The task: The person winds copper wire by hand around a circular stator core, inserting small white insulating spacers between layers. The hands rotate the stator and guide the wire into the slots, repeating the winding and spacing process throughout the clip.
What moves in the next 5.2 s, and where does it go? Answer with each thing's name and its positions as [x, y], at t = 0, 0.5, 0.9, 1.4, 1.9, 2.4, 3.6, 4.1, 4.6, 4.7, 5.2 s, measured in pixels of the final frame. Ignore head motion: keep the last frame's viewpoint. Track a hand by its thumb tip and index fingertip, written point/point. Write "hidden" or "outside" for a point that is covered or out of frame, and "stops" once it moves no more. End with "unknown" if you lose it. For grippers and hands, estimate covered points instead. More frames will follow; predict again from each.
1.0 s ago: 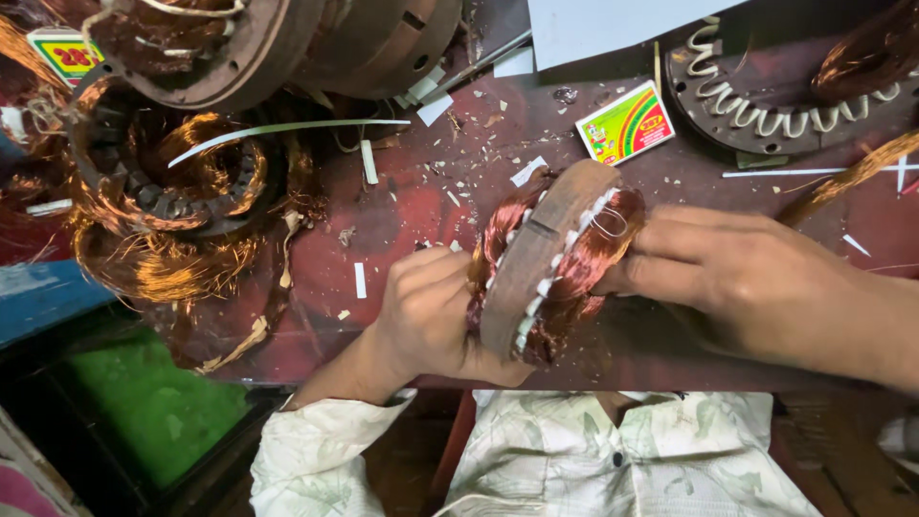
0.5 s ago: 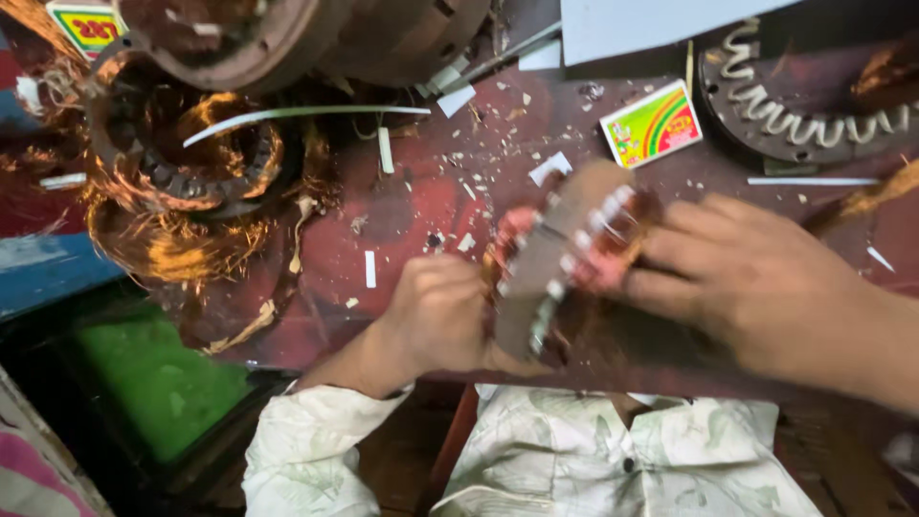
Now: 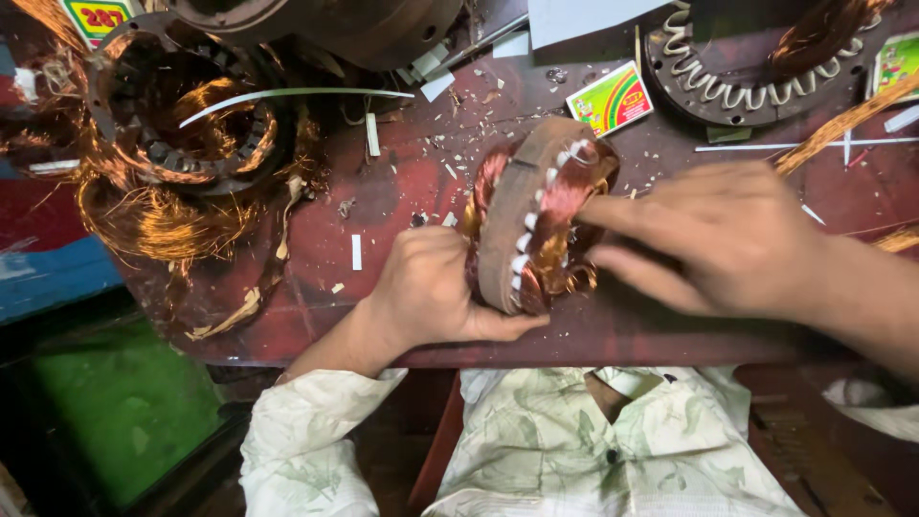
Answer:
copper-wound stator core with white slot insulation: [536, 218] [597, 243] [600, 238] [547, 213] [564, 236] [562, 250] [587, 267] [560, 247] [544, 231] stops
left hand: [541, 325]/[478, 278] [526, 289]/[505, 289] [555, 327]/[514, 281] [567, 318]/[504, 249] [578, 337]/[539, 196] [572, 338]/[541, 225] [541, 306]/[551, 236] [530, 299]/[529, 221] [535, 311]/[517, 212] [534, 296]/[516, 224] [537, 292]/[517, 229]
right hand: [611, 255]/[593, 206] [660, 275]/[659, 252] [648, 268]/[644, 246] [609, 249]/[586, 223] [622, 265]/[598, 249] [629, 291]/[626, 275] [657, 317]/[653, 297] [631, 263]/[639, 237] [599, 296]/[627, 241] [592, 289]/[633, 246] [593, 273]/[636, 234]

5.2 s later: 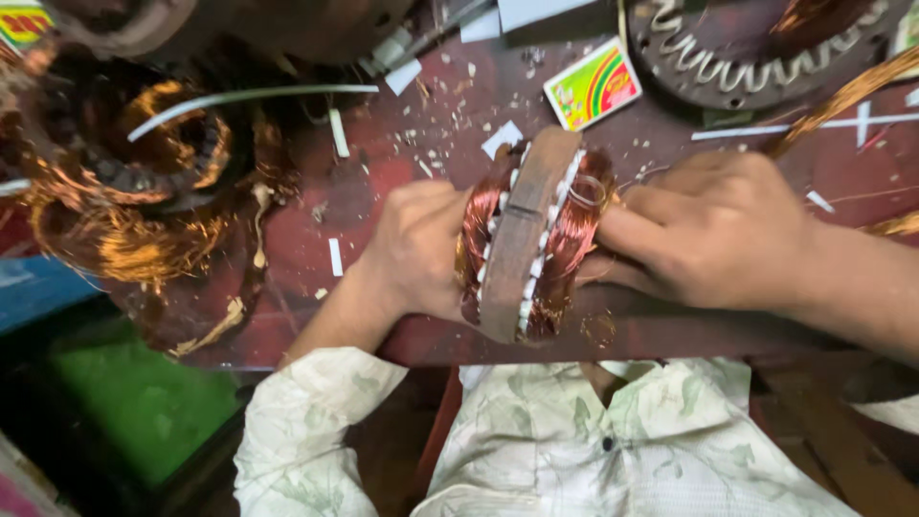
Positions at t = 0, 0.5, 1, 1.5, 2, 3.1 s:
copper-wound stator core with white slot insulation: [530, 234] [503, 239] [512, 239] [506, 237] [519, 251] [512, 243]
left hand: [525, 296]/[499, 231] [468, 282]/[480, 220] [492, 264]/[479, 248] [488, 264]/[495, 211] [507, 263]/[514, 211] [495, 277]/[498, 232]
right hand: [582, 275]/[628, 232] [576, 310]/[604, 256] [580, 303]/[560, 227] [584, 294]/[586, 237] [579, 261]/[605, 244] [634, 298]/[544, 268]

